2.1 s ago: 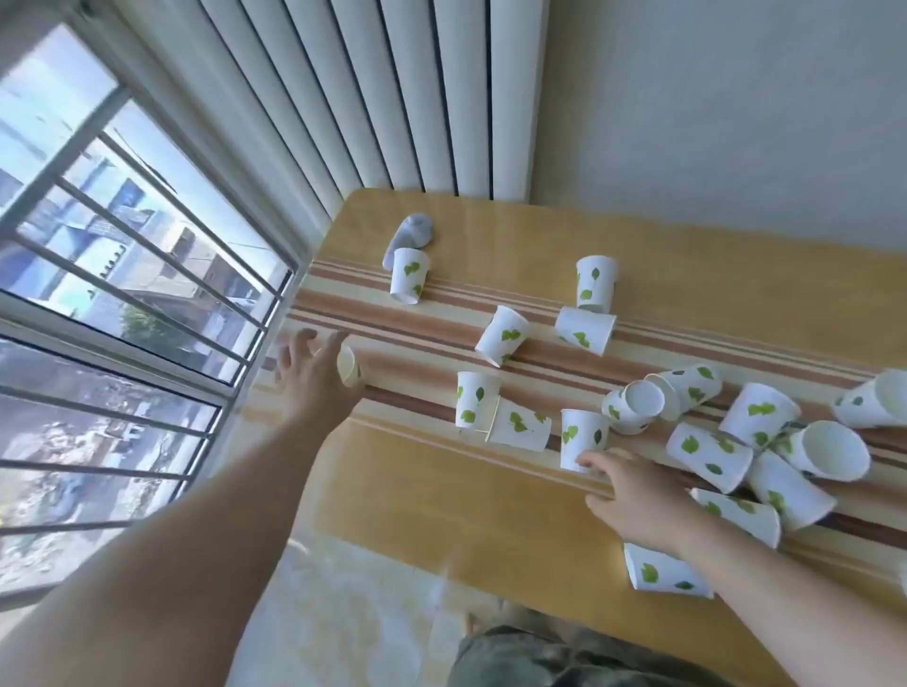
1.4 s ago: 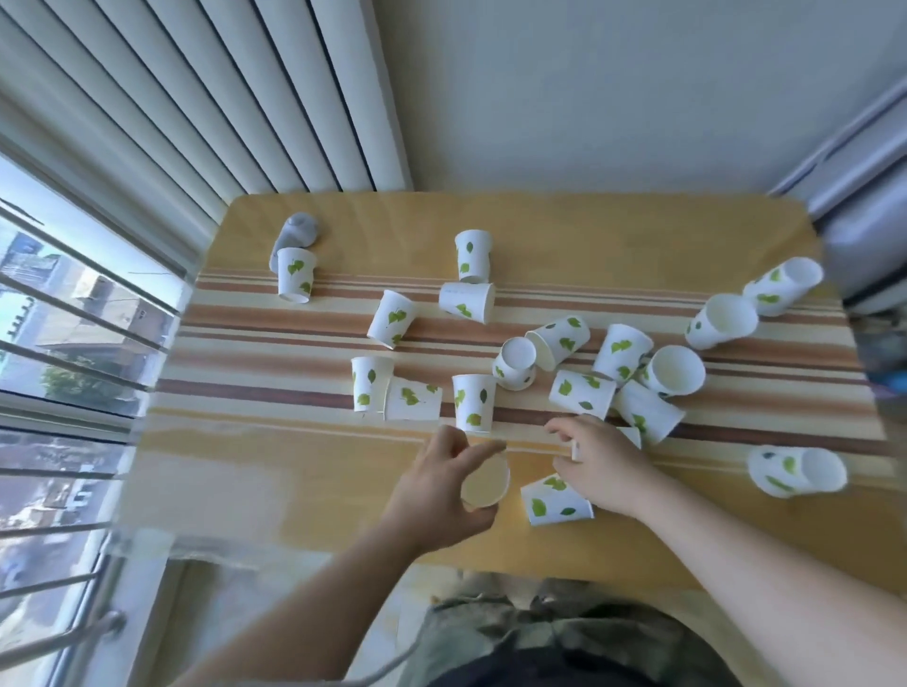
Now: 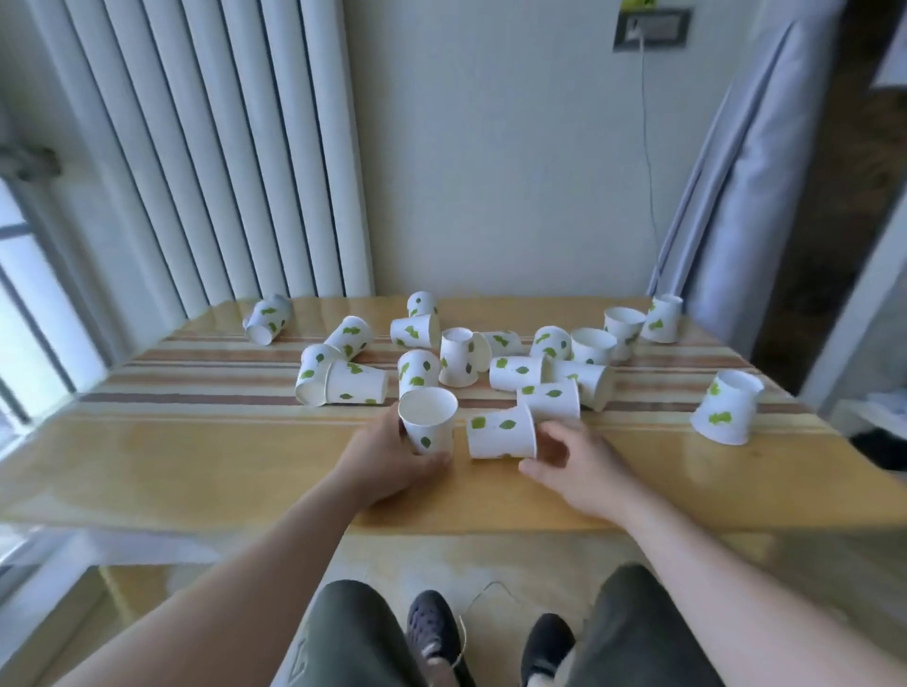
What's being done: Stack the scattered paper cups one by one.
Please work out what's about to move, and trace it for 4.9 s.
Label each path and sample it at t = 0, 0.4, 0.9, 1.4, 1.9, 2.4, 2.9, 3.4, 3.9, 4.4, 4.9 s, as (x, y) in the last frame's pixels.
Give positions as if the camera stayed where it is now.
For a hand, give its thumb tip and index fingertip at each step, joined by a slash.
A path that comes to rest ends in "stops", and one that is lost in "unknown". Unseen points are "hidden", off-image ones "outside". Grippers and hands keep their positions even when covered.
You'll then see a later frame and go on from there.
white paper cup with green leaves: (428, 422) (472, 394) (468, 406) (476, 406) (474, 405) (474, 405) (471, 405) (486, 389) stops
white paper cup with green leaves: (502, 433) (580, 399) (503, 366) hidden hidden hidden hidden hidden hidden hidden hidden
white paper cup with green leaves: (550, 402) (550, 402) (550, 405) (549, 409) (558, 408) (588, 365) (506, 366) hidden hidden hidden hidden
white paper cup with green leaves: (418, 371) (418, 371) (418, 371) (418, 371) (418, 371) (418, 371) (418, 371) (418, 371) (434, 377) (462, 340) hidden
left hand: (451, 459)/(426, 428) (474, 431)/(470, 397) (474, 428)/(473, 381) (478, 432)/(475, 383) (477, 433)/(473, 384) (477, 431)/(473, 386) (482, 430)/(474, 388) (435, 419)/(448, 412) (455, 367)/(437, 358) (461, 336)/(437, 307) (394, 382)/(380, 333)
right hand: (519, 461)/(530, 430) (596, 393)/(598, 399) (486, 382)/(514, 331) (551, 436)/(558, 377) (564, 445)/(563, 392) (584, 382)/(610, 347) (497, 375)/(517, 333) (465, 417)/(484, 384) (465, 418)/(481, 375) (467, 416)/(481, 378) (466, 415)/(481, 385)

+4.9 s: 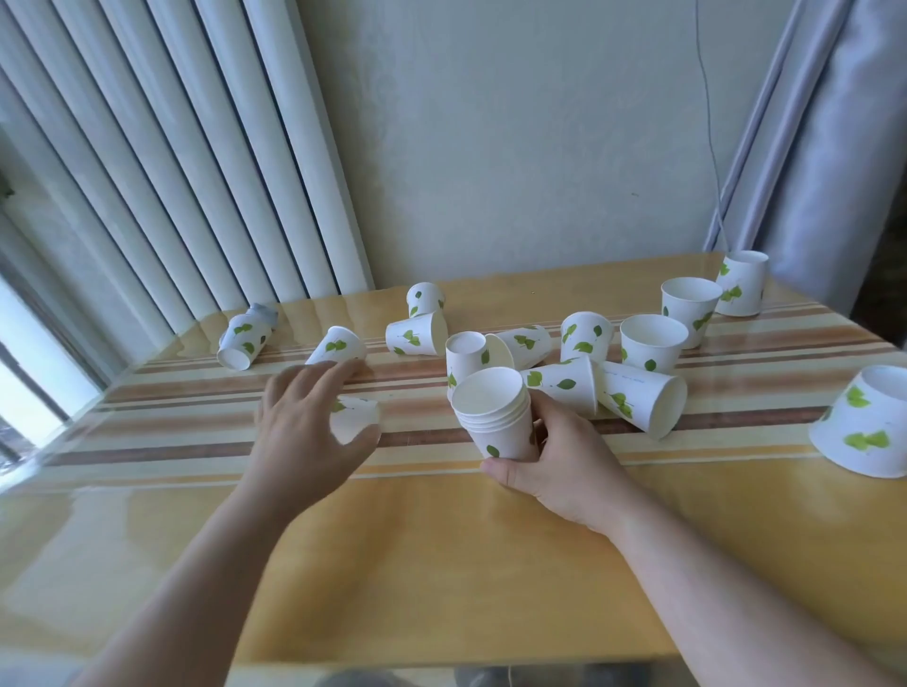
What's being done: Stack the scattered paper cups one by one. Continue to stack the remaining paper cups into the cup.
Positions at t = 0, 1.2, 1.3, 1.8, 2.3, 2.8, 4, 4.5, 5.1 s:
white paper cup with green leaves: (500, 429) (501, 434) (500, 435) (498, 428) (497, 430) (503, 437) (380, 401) stops
white paper cup with green leaves: (351, 419) (466, 373) (471, 376) hidden hidden hidden hidden hidden hidden
white paper cup with green leaves: (285, 419) (285, 419) (285, 419) (323, 394) (365, 386) (462, 349) hidden hidden hidden
white paper cup with green leaves: (466, 356) (466, 356) (466, 356) (466, 356) (466, 356) (466, 356) (466, 356) (462, 386) (436, 324)
left hand: (381, 428)/(359, 360) (464, 381)/(438, 316) (478, 384)/(453, 316) (366, 412)/(333, 376) (375, 404)/(333, 340) (498, 405)/(477, 342) (401, 410)/(382, 389) (401, 410)/(384, 383) (410, 427)/(393, 373)
right hand: (485, 466)/(502, 420) (481, 466)/(497, 407) (479, 467)/(497, 405) (481, 465)/(500, 414) (482, 464)/(501, 419) (480, 467)/(497, 408) (476, 418)/(464, 392) (485, 394)/(465, 363) (414, 351)/(452, 301)

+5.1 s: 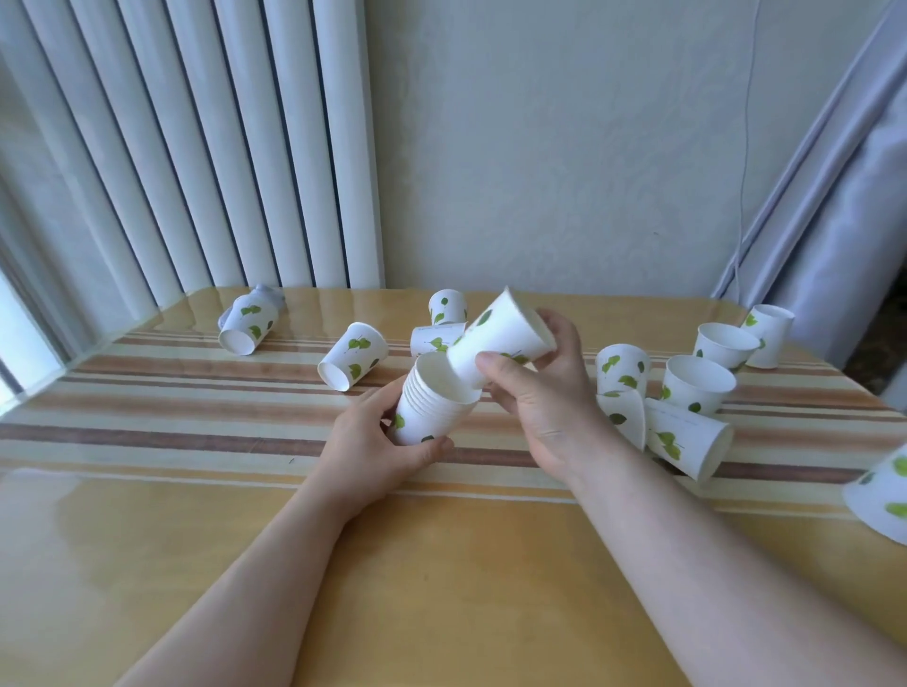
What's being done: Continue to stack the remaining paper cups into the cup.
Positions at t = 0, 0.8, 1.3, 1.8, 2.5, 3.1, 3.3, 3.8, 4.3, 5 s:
white paper cup with green leaves: (422, 414) (442, 422) (439, 421) (429, 418) (458, 399) (456, 395) (457, 395) (472, 393) (463, 387) (463, 388)
white paper cup with green leaves: (622, 418) (599, 423) (580, 374) (506, 374) hidden hidden hidden hidden hidden hidden
white paper cup with green leaves: (353, 356) (353, 356) (353, 356) (353, 356) (353, 356) (359, 325) (394, 280) (454, 317) hidden hidden
white paper cup with green leaves: (248, 324) (248, 324) (248, 324) (248, 324) (248, 324) (248, 324) (248, 324) (248, 324) (248, 324) (354, 307)
left hand: (449, 444)/(436, 383) (465, 458)/(453, 386) (462, 459)/(453, 390) (459, 450)/(448, 383) (357, 381)/(343, 351) (376, 342)/(333, 319) (415, 291)/(403, 284) (465, 355)/(442, 320) (274, 329)/(214, 302) (389, 324)/(390, 312)
right hand: (476, 364)/(517, 316) (633, 453)/(598, 390) (569, 418)/(597, 357) (497, 396)/(535, 317) (435, 419)/(466, 379) (436, 422)/(463, 381) (436, 420)/(461, 382) (445, 405)/(471, 374) stops

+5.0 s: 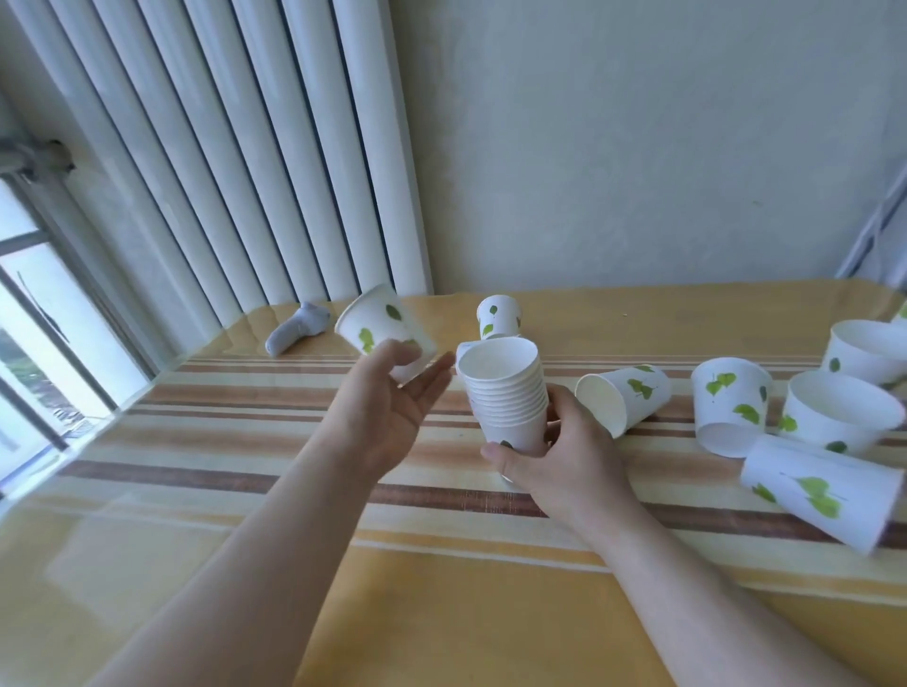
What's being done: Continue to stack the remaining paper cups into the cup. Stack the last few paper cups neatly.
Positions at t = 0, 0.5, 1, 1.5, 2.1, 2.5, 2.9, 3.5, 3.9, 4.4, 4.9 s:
white paper cup with green leaves: (513, 424) (517, 427) (475, 432) (429, 397) (412, 382) (446, 403) (471, 415) (469, 413) (465, 405) (456, 405) (440, 377)
white paper cup with green leaves: (385, 331) (476, 332) hidden hidden hidden hidden hidden hidden hidden hidden hidden
white paper cup with green leaves: (466, 350) (466, 350) (466, 350) (466, 350) (512, 328) (506, 384) hidden hidden hidden hidden hidden
white paper cup with green leaves: (624, 398) (624, 398) (624, 398) (624, 398) (624, 398) (624, 398) (624, 398) (604, 403) (610, 345) (541, 340) hidden
left hand: (421, 353)/(424, 335) (520, 380)/(512, 339) (503, 450)/(493, 416) (447, 430)/(419, 392) (406, 420)/(392, 380) (435, 434)/(430, 394) (457, 450)/(457, 393) (465, 455)/(461, 396) (457, 449)/(452, 399) (451, 448)/(451, 389) (451, 416)/(425, 371)
right hand: (486, 450)/(518, 407) (488, 448)/(519, 406) (479, 489)/(490, 409) (504, 381)/(502, 339) (511, 354)/(537, 310) (507, 392)/(531, 336) (513, 466)/(523, 351) (634, 428)/(574, 348) (599, 351)/(637, 325) (523, 360)/(550, 323) (521, 356)/(535, 311)

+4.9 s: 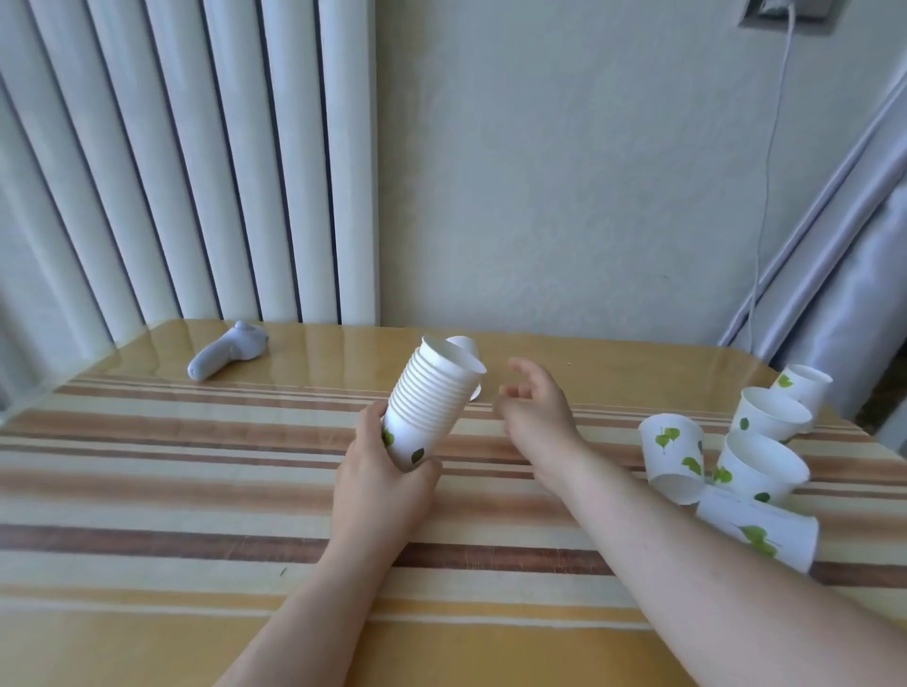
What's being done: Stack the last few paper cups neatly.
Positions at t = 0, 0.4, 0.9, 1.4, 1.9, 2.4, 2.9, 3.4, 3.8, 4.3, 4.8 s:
white paper cup with green leaves: (419, 421) (417, 423) (432, 433) (467, 471) (522, 496) (575, 503) (599, 510) (586, 506) (630, 527) (696, 532) (704, 511)
white paper cup with green leaves: (465, 350) (459, 350) (551, 420) (604, 430) (580, 439) hidden hidden hidden hidden hidden hidden
white paper cup with green leaves: (760, 533) (760, 533) (760, 533) (760, 533) (760, 533) (783, 555) (790, 550) (728, 471) hidden hidden hidden
white paper cup with green leaves: (673, 456) (673, 456) (673, 456) (673, 456) (673, 456) (673, 456) (673, 456) (673, 456) (673, 456) (673, 456) (615, 429)
left hand: (429, 463)/(404, 414) (427, 460)/(402, 414) (437, 471)/(414, 411) (468, 515)/(463, 432) (536, 554)/(521, 463) (581, 565)/(566, 465) (602, 561)/(596, 473) (595, 558)/(586, 469) (663, 593)/(625, 499) (553, 477)/(492, 425) (566, 394)/(542, 393)
right hand: (494, 401)/(506, 358) (439, 363)/(466, 337) (524, 418)/(568, 386) (572, 458)/(622, 390) (673, 558)/(693, 440) (792, 534)/(800, 540) (804, 547)/(826, 525) (726, 486)/(769, 410) (632, 580)/(641, 506) (680, 556)/(711, 482) (694, 560)/(700, 485)

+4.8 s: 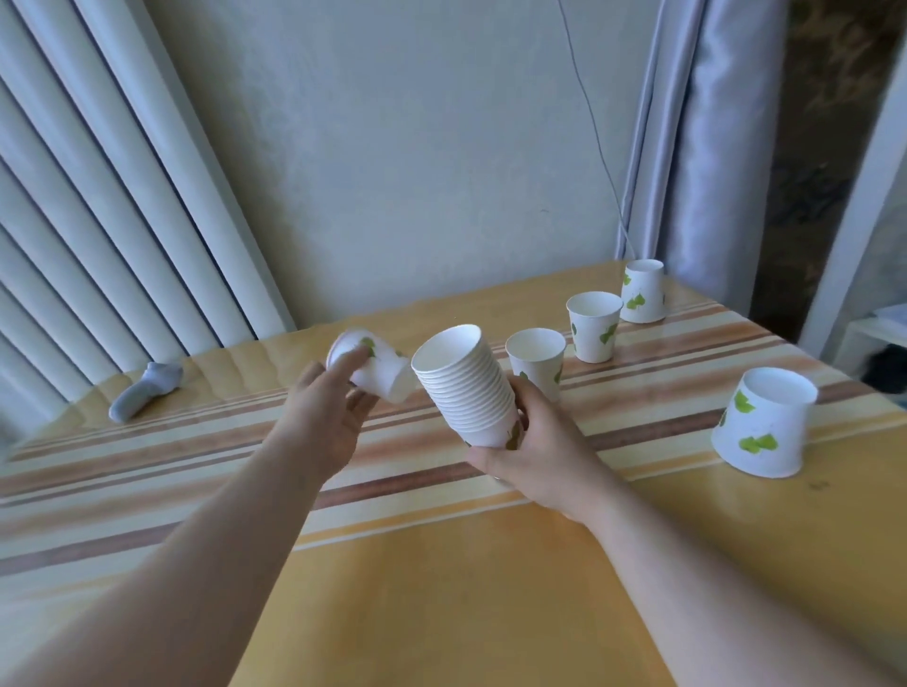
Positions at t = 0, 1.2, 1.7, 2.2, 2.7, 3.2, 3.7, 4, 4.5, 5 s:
white paper cup with green leaves: (480, 412) (463, 426) (421, 400) (421, 408) (419, 408) (423, 404) (426, 410) (434, 414) (485, 424) (518, 455)
white paper cup with green leaves: (536, 361) (536, 361) (528, 367) (561, 314) (489, 345) hidden hidden hidden hidden hidden
white paper cup with green leaves: (594, 326) (594, 326) (594, 326) (594, 326) (594, 326) (592, 321) (555, 321) (537, 355) hidden hidden
white paper cup with green leaves: (764, 421) (764, 421) (764, 421) (764, 421) (764, 421) (764, 421) (764, 421) (764, 421) (764, 421) (732, 420)
left hand: (365, 347)/(361, 352) (483, 485)/(469, 434) (432, 443)/(404, 389) (417, 445)/(398, 382) (421, 447)/(402, 383) (434, 444)/(414, 389) (430, 451)/(416, 391) (429, 455)/(420, 392) (482, 481)/(465, 408) (511, 511)/(494, 430)
right hand: (470, 453)/(480, 391) (472, 418)/(467, 414) (508, 388)/(560, 316) (555, 309)/(562, 300) (514, 352)/(527, 312) (565, 344)/(581, 326) (545, 310)/(536, 310) (509, 376)/(526, 334) (613, 328)/(622, 281) (721, 448)/(761, 407)

